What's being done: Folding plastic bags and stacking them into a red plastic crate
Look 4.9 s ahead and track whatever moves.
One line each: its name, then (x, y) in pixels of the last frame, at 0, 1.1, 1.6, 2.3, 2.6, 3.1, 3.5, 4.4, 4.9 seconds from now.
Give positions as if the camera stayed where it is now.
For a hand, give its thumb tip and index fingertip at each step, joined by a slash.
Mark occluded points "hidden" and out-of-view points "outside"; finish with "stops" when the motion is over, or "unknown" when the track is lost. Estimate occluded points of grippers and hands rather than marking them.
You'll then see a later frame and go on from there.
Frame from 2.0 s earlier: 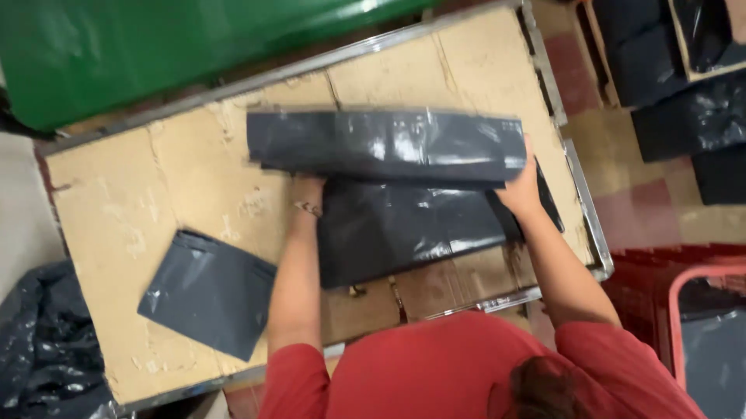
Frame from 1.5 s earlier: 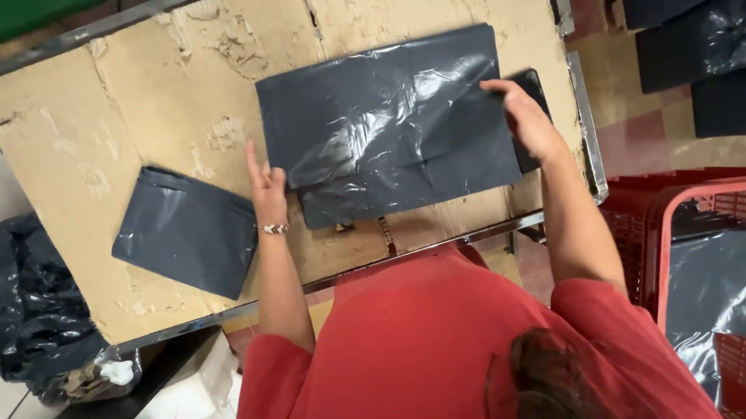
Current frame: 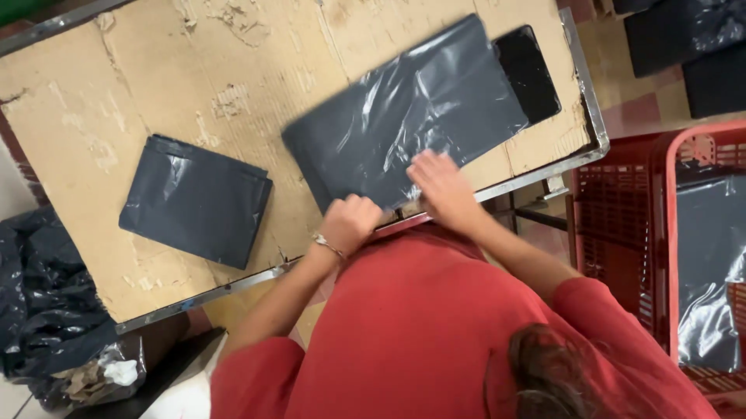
black plastic bag: (406, 119) (451, 154) (176, 218) (247, 249) (529, 216) (735, 252) outside (720, 308) hidden
black plastic bag: (196, 200) (196, 200) (210, 204) (240, 212) hidden hidden hidden hidden hidden
left hand: (376, 216)/(370, 217) (401, 179)/(391, 168) (153, 181)/(127, 177) (210, 211)/(204, 199) (347, 252)/(335, 224) (457, 231)/(462, 221) (463, 239)/(464, 227) (282, 263)/(282, 262) (189, 247)/(191, 248)
right hand: (429, 191)/(413, 165) (461, 179)/(469, 159) (246, 216)/(247, 205) (277, 220)/(272, 199) (532, 227)/(534, 225) (715, 264)/(731, 261) (737, 235)/outside (401, 162)/(412, 138) (350, 152)/(371, 120)

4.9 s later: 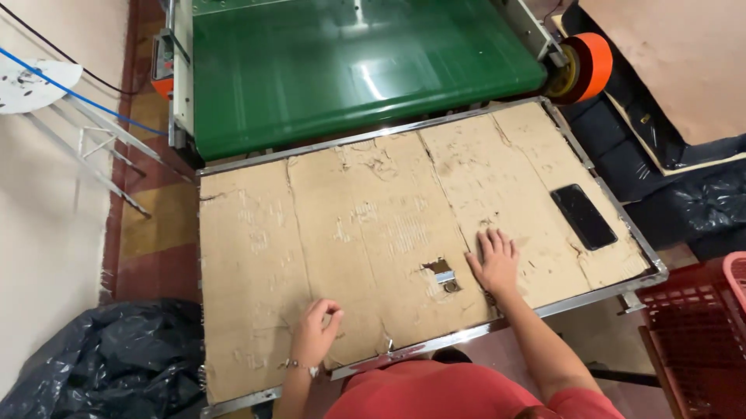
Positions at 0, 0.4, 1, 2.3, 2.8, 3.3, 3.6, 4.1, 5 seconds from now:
black plastic bag: hidden hidden hidden (281, 65) (291, 124) (311, 241) (317, 266) (319, 274) (310, 252)
black plastic bag: hidden hidden hidden (430, 44) (462, 114) (478, 143) stops
left hand: (339, 311)/(338, 312) (325, 278)/(322, 282) (325, 279)/(322, 282) (273, 141)/(291, 147) (283, 210)/(291, 219) (318, 345)/(323, 357) (324, 310)/(326, 295) (329, 313)/(332, 308) (363, 352)/(340, 323)
right hand: (466, 252)/(480, 231) (464, 254)/(477, 232) (463, 254)/(476, 232) (456, 97)/(443, 114) (483, 174)/(485, 179) (413, 248)/(399, 256) (389, 261)/(392, 259) (394, 278)/(406, 259) (362, 269)/(371, 259)

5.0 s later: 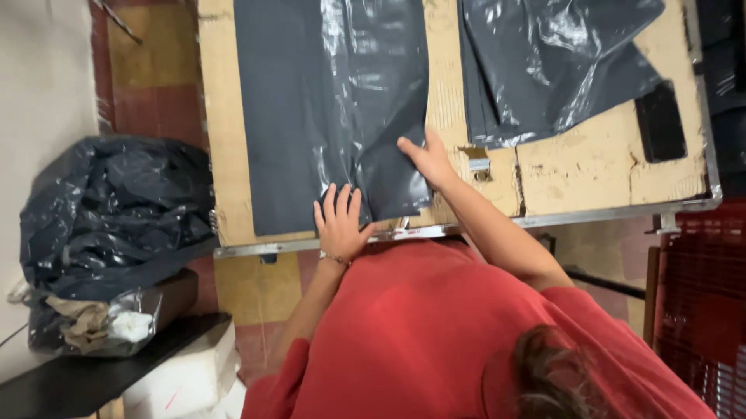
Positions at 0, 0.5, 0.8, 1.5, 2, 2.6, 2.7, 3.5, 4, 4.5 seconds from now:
black plastic bag: (335, 107) (336, 76) (350, 75) (344, 80) (350, 57) (348, 47) (351, 50) (355, 92) (361, 138) (385, 134)
left hand: (376, 224)/(358, 192) (373, 223)/(344, 184) (318, 216)/(325, 201) (213, 84)/(226, 82) (270, 67)/(260, 71) (296, 62)/(282, 43) (328, 55)/(318, 45) (294, 111)/(265, 90) (368, 210)/(357, 208) (332, 138)/(324, 147)
right hand: (391, 139)/(401, 129) (405, 146)/(415, 144) (432, 152)/(456, 128) (487, 61)/(492, 60) outside outside outside (441, 129)/(430, 105) (368, 205)/(357, 188) (420, 154)/(413, 159)

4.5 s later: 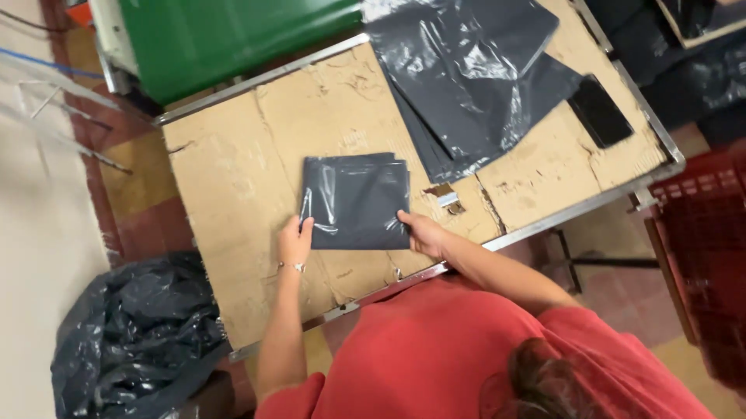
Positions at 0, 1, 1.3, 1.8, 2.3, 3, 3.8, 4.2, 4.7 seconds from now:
black plastic bag: (356, 203) (318, 230) stops
black plastic bag: (469, 72) (439, 12) outside (496, 145) (430, 87) (434, 115) (433, 113) (433, 116) (461, 153)
left hand: (310, 220)/(305, 229) (468, 160)/(468, 129) (455, 141)/(463, 127) (521, 267)/(561, 254) (386, 74)/(377, 75) (416, 191)/(388, 182) (480, 110)/(465, 84) (478, 105)/(463, 85) (354, 119)/(371, 125)
right hand: (392, 211)/(387, 217) (541, 22)/outside (556, 23)/(556, 2) (645, 158)/(646, 150) (542, 31)/(543, 41) (499, 46)/(518, 37) (469, 21)/outside (472, 15)/(474, 4) (546, 108)/(550, 107)

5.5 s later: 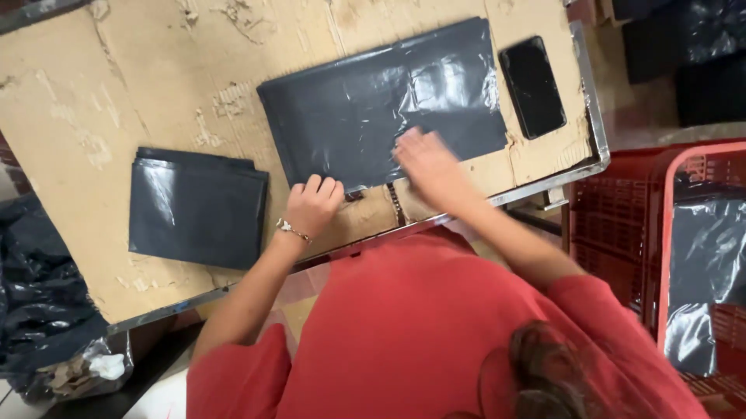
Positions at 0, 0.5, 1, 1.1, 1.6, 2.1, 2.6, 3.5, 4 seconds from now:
black plastic bag: (196, 209) (196, 209) (196, 209) (196, 209) (196, 209) hidden hidden (475, 190) hidden
black plastic bag: (385, 111) (433, 133) (449, 119) (455, 120) (435, 148) (201, 211) (207, 211) (462, 216) outside
left hand: (341, 194)/(337, 184) (397, 96)/(407, 129) (399, 103)/(375, 94) (406, 101)/(387, 89) (387, 173)/(378, 139) (136, 196)/(122, 221) (162, 195)/(133, 200) (439, 216)/(408, 131) outside
right hand: (416, 185)/(400, 150) (448, 191)/(440, 195) (478, 156)/(470, 165) (476, 159)/(472, 169) (452, 150)/(455, 105) (251, 209)/(247, 201) (256, 206)/(273, 204) (505, 251)/(512, 236) outside

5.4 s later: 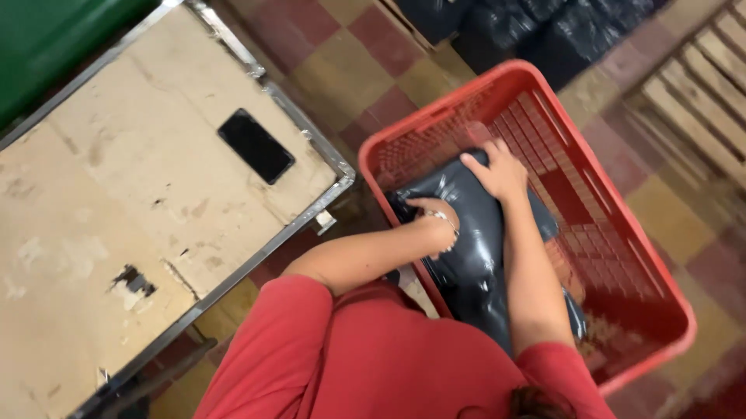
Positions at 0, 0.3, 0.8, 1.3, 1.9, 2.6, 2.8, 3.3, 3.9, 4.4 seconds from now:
black plastic bag: (472, 221) (473, 215) (469, 215) (457, 208) hidden hidden hidden hidden hidden hidden
left hand: (430, 259)/(429, 231) (443, 243)/(438, 224) (450, 254)/(451, 222) (333, 315)/(339, 307) (160, 379)/(166, 377) (83, 373)/(90, 374) (77, 356)/(82, 356) (76, 318)/(78, 328) (76, 318)/(75, 327) (82, 321)/(86, 324)
right hand: (460, 156)/(475, 150) (463, 152)/(478, 148) (459, 156)/(479, 145) (476, 148)/(480, 137) (136, 320)/(148, 315) (182, 313)/(174, 280) (165, 303)/(176, 277) (158, 289)/(143, 259) (159, 286)/(149, 255) (127, 285)/(130, 251)

